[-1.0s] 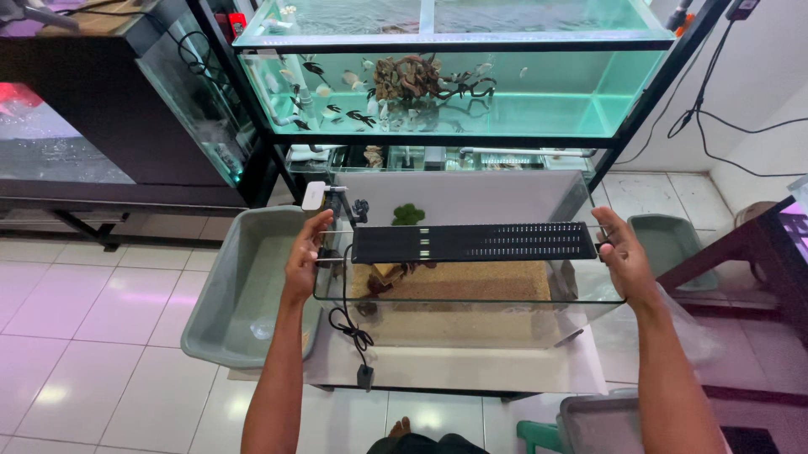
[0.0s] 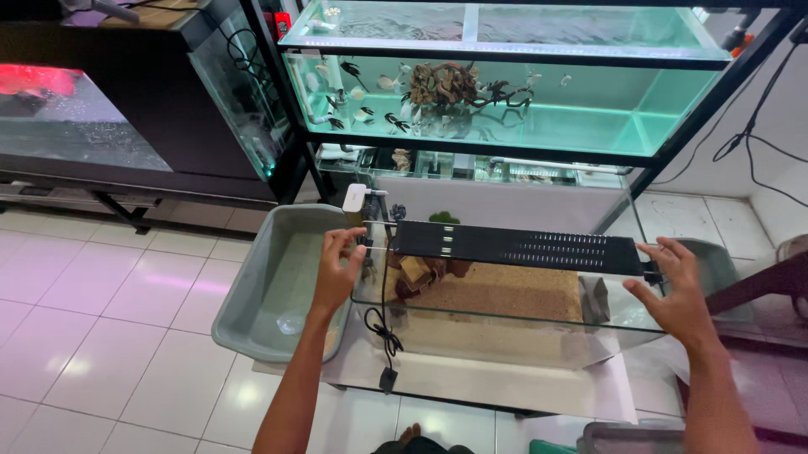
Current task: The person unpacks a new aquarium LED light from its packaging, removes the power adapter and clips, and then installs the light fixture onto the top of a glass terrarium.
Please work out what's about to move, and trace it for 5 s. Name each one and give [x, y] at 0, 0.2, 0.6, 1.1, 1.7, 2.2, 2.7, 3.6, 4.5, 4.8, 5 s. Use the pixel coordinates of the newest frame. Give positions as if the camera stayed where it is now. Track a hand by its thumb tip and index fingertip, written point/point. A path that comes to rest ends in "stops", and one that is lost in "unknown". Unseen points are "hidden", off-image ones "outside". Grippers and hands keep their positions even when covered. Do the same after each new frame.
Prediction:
left hand: [361, 247]/[365, 232] [374, 256]/[367, 246] [349, 277]/[360, 225] [379, 254]/[370, 225] [392, 251]/[400, 223] [392, 248]/[401, 219] [392, 249]/[399, 219] [520, 307]/[518, 261] [489, 301]/[486, 266] [486, 337]/[488, 304] [473, 369]/[476, 336]
right hand: [628, 284]/[639, 245] [630, 281]/[636, 249] [628, 280]/[635, 250] [629, 280]/[638, 250] [638, 276]/[645, 246] [634, 273]/[634, 245] [637, 271]/[637, 244] [510, 354]/[514, 291] [496, 318]/[490, 282] [492, 346]/[491, 305] [487, 383]/[488, 341]

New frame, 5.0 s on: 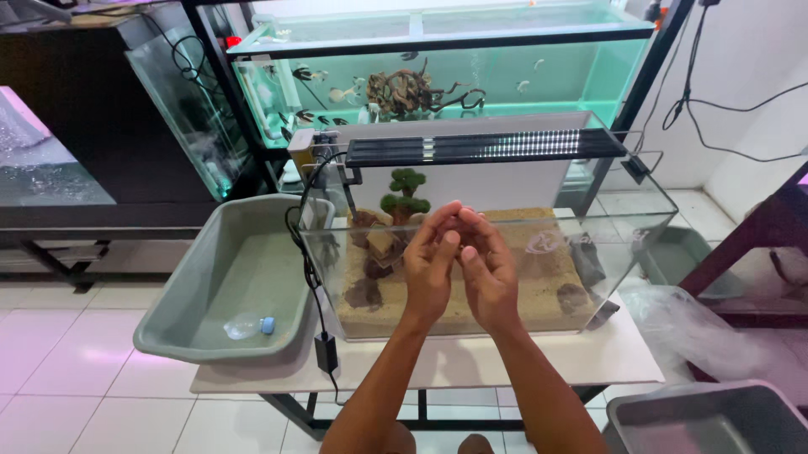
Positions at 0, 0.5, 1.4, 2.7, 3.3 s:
left hand: [454, 232]/[453, 204] [450, 286]/[452, 250] [416, 295]/[451, 258] [454, 281]/[468, 256] [448, 266]/[464, 252]
right hand: [472, 254]/[467, 218] [462, 328]/[461, 272] [479, 310]/[484, 268] [471, 299]/[479, 263] [454, 283]/[458, 255]

